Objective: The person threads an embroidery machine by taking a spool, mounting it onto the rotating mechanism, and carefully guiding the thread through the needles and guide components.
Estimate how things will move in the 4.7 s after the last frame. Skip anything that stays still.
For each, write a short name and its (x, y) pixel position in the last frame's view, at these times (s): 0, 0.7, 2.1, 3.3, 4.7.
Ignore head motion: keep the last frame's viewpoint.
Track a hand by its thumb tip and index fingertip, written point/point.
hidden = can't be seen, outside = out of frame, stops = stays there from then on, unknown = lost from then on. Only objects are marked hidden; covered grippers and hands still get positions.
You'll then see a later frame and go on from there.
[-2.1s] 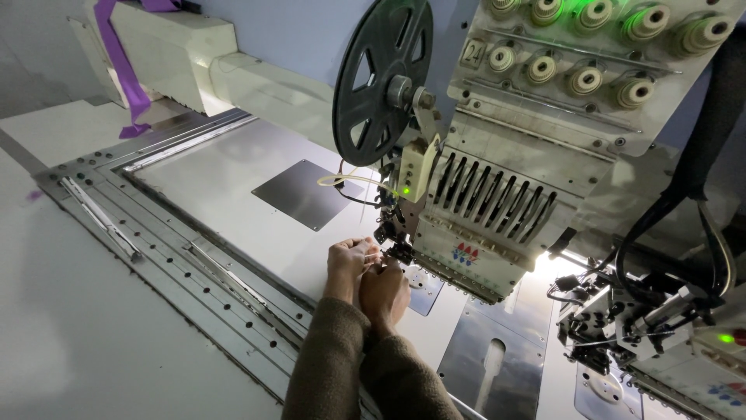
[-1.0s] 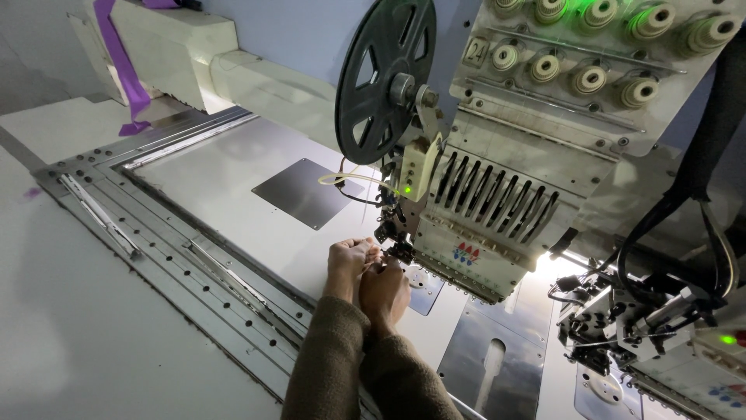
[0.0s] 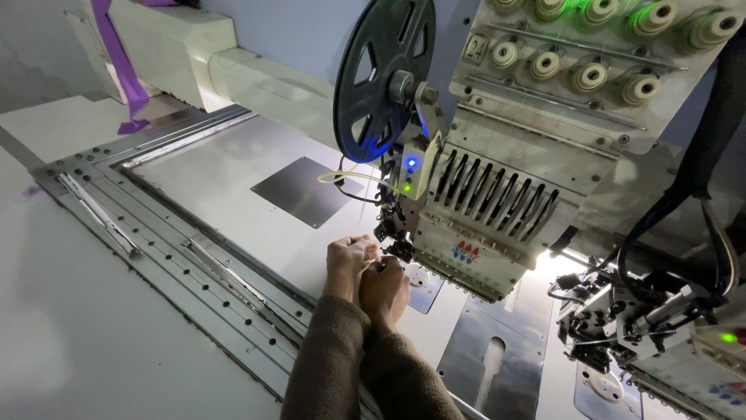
thin white thread: (373, 253) (374, 253) (371, 251) (371, 249) (355, 244)
left hand: (366, 235)/(367, 242) (371, 234)/(371, 242) (369, 234)/(369, 242) (371, 236)/(370, 242) (355, 248)/(355, 248)

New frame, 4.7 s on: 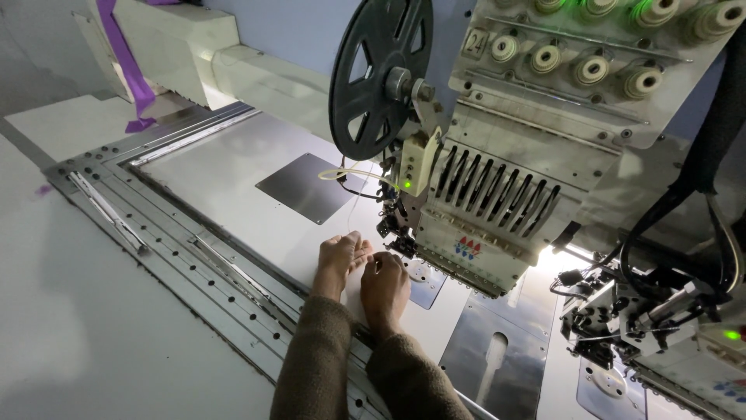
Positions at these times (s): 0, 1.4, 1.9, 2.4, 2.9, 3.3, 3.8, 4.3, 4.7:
thin white thread: (360, 240) (364, 236) (379, 246) (370, 240) (376, 235) stops
left hand: (360, 244)/(360, 244) (363, 233)/(364, 239) (379, 245)/(375, 243) (369, 238)/(367, 239) (374, 234)/(375, 240) stops

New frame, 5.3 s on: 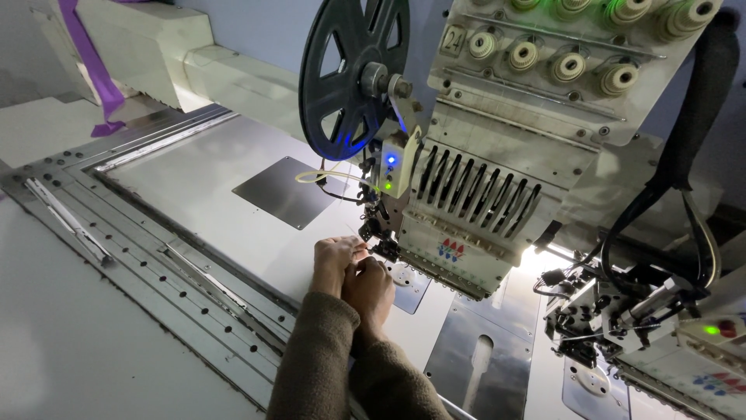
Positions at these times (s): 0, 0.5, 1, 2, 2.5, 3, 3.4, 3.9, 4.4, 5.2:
right hand: (351, 268)/(355, 274) (352, 268)/(356, 273) (354, 268)/(356, 274) (366, 252)/(364, 262) stops

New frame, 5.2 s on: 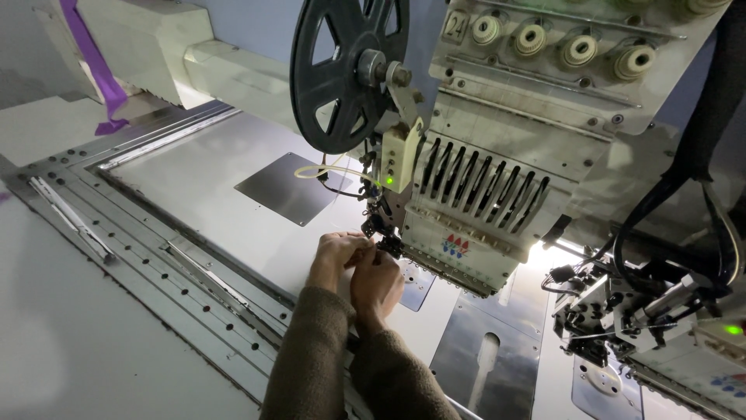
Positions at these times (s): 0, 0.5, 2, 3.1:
right hand: (367, 251)/(364, 257) (366, 249)/(364, 254) (367, 250)/(364, 255) (348, 279)/(368, 245)

